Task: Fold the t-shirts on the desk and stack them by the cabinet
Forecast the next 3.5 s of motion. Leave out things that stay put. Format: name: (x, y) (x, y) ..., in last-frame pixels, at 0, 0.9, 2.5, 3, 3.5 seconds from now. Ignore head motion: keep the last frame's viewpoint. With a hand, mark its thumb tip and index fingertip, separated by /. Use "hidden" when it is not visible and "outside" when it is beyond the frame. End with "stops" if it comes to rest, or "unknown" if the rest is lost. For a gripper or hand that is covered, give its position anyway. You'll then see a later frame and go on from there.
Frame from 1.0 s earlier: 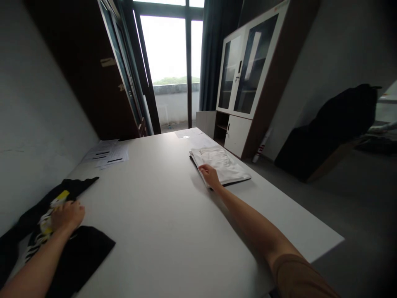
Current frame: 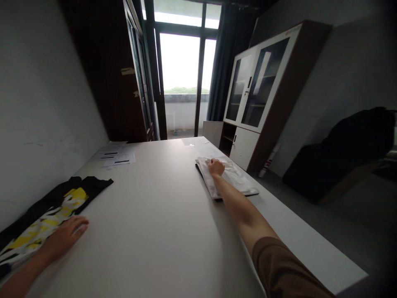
white t-shirt: (227, 175) (128, 240) hidden (71, 210) (75, 230)
white t-shirt: hidden (225, 178) (227, 176) (162, 201) (158, 211)
left hand: (86, 226)/(88, 224) (147, 203)/(144, 197) unknown
right hand: (212, 161)/(211, 162) (155, 225)/(153, 228) (204, 159)/(203, 160) (149, 230)/(149, 230) (190, 177)/(187, 181)

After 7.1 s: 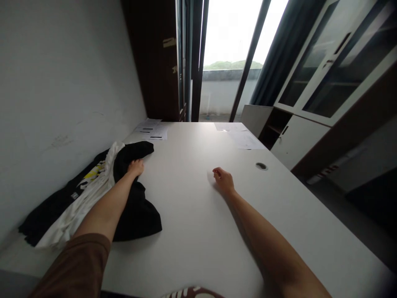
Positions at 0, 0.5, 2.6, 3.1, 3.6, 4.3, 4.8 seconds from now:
plain black t-shirt: (133, 190) (124, 190) (108, 187) (89, 188) (91, 187) (90, 194) (90, 194)
left hand: (146, 164)/(148, 161) (143, 209)/(138, 216) (138, 168)/(138, 166) (117, 171)/(118, 170) (138, 162)/(138, 159) (171, 174)/(172, 168) (184, 180)/(184, 167)
right hand: (216, 173)/(213, 172) (211, 176)/(208, 176) (208, 175)/(207, 178) (209, 173)/(208, 176) (209, 174)/(207, 177) (204, 179)/(203, 177) (200, 181)/(198, 171)

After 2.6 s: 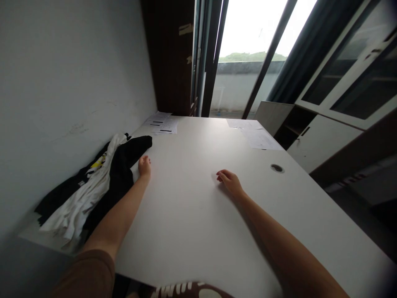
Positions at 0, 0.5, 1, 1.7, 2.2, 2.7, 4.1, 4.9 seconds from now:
plain black t-shirt: (119, 178) (101, 177) (103, 176) (103, 183) stops
left hand: (147, 161)/(148, 159) (127, 162)/(128, 162) (147, 155)/(147, 152) (180, 169)/(181, 163) (193, 177)/(194, 163) (190, 178)/(193, 165) (193, 184)/(198, 182) (193, 185)/(197, 185)
right hand: (219, 174)/(217, 176) (221, 171)/(218, 175) (220, 172)/(218, 175) (215, 178)/(213, 175) (210, 179)/(209, 169) (210, 182)/(207, 173) (220, 185)/(215, 186) (213, 188)/(210, 182)

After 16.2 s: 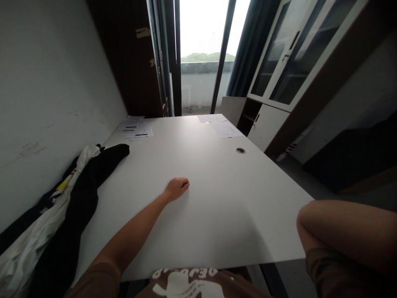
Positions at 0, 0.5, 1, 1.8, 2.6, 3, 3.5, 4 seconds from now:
left hand: (188, 184)/(188, 188) (188, 184)/(188, 188) (185, 179)/(185, 181) (177, 178)/(175, 165) (178, 180)/(177, 166) (181, 182)/(179, 168) stops

